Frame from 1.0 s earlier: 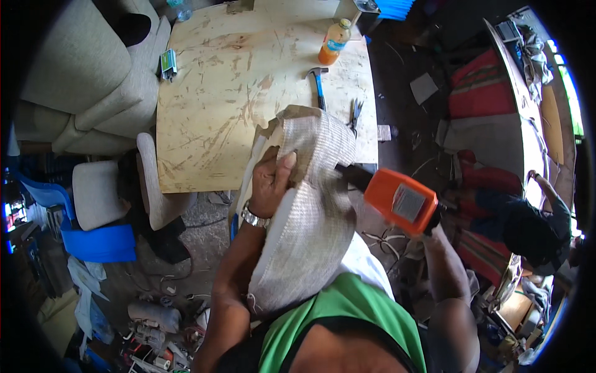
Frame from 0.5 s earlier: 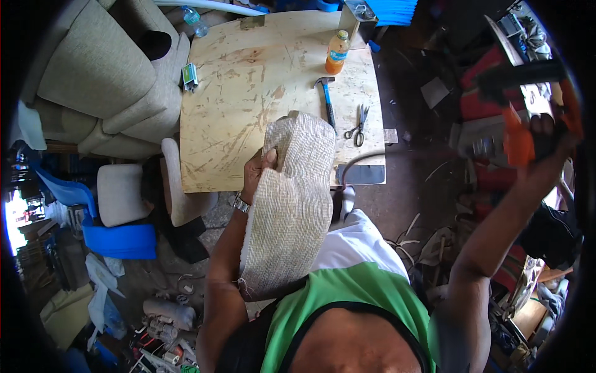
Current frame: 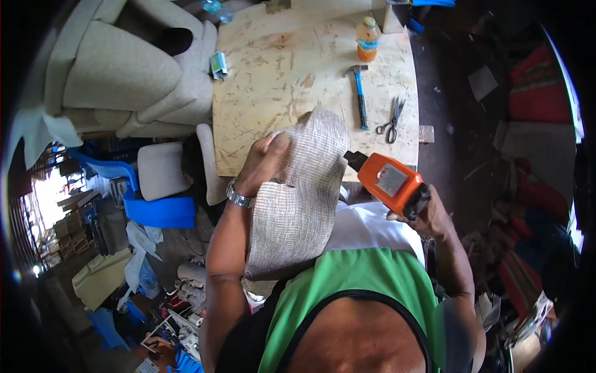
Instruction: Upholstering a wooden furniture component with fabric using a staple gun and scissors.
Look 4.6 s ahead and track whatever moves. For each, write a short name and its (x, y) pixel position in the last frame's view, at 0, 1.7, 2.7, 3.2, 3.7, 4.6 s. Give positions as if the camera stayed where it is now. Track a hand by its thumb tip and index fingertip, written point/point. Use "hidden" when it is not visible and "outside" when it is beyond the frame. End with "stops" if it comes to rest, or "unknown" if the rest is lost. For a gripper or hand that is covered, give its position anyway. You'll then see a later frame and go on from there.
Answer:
orange pneumatic staple gun: (389, 184) (398, 95) (311, 94) (312, 110) (318, 66) (326, 70)
beige fabric-covered wooden seat cushion: (298, 198) (301, 196) (308, 197) (311, 198) (307, 194) (307, 194)
left hand: (280, 138)/(286, 143) (288, 123)/(292, 130) (306, 126)/(307, 125) (303, 119)/(308, 119) (307, 115)/(311, 115) (303, 120)/(308, 129)
right hand: (388, 222)/(395, 198) (362, 161)/(369, 96) (256, 128)/(291, 108) (268, 149)/(292, 128) (264, 105)/(293, 82) (279, 92)/(302, 79)

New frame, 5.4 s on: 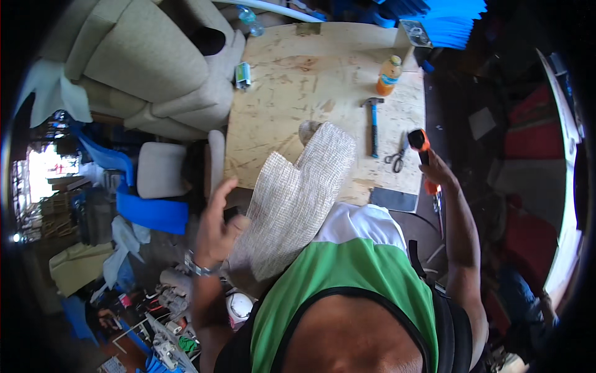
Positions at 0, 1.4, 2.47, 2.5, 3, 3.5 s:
orange pneumatic staple gun: (424, 154) (403, 151) stops
beige fabric-covered wooden seat cushion: (289, 200) (276, 172) (283, 151) (282, 151) (283, 160) (275, 173)
left hand: (247, 219)/(232, 182) (214, 142)/(218, 150) (254, 141)/(243, 130) (255, 140)/(243, 129) (253, 142)/(242, 132) (287, 249)/(291, 243)
right hand: (420, 168)/(422, 149) (341, 198)/(338, 202) (305, 108)/(303, 94) (298, 120)/(295, 104) (301, 179)/(296, 161) (307, 198)/(306, 178)

